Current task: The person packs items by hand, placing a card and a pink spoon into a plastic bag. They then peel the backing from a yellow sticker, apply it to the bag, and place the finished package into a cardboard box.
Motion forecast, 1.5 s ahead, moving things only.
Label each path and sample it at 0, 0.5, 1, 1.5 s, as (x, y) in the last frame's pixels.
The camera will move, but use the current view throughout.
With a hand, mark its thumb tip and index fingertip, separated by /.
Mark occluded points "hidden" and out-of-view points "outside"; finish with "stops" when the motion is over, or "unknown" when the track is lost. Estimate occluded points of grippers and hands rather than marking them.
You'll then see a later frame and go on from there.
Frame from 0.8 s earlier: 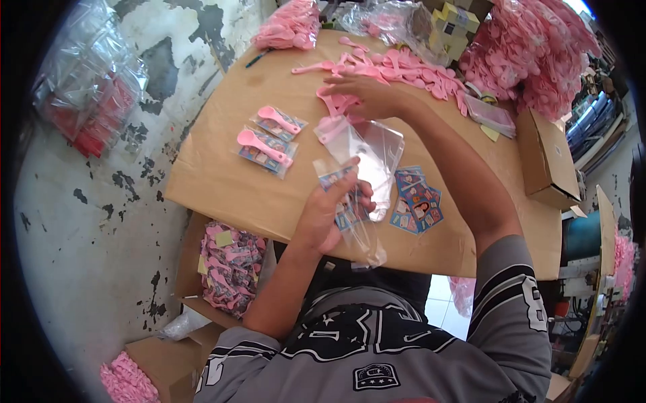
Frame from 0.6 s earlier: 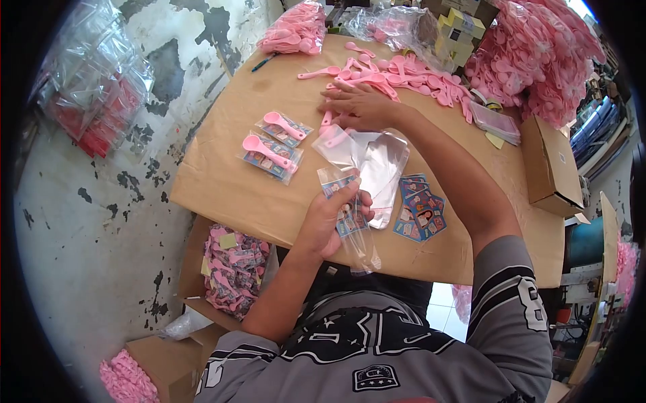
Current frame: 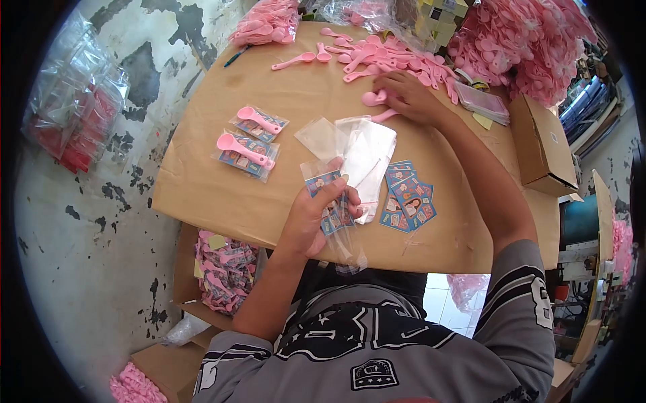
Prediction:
small bunch of pink spoons: (382, 103) (425, 139) (444, 151) (444, 151)
pink plastic spoon: hidden hidden (478, 124) (468, 156)
left hand: (339, 179)/(344, 162) (335, 180)/(342, 158) (315, 177)/(332, 158) (306, 174)/(323, 157)
right hand: (389, 98)/(381, 90) (442, 139)/(426, 128) (463, 133)/(460, 120) (489, 164)/(483, 157)

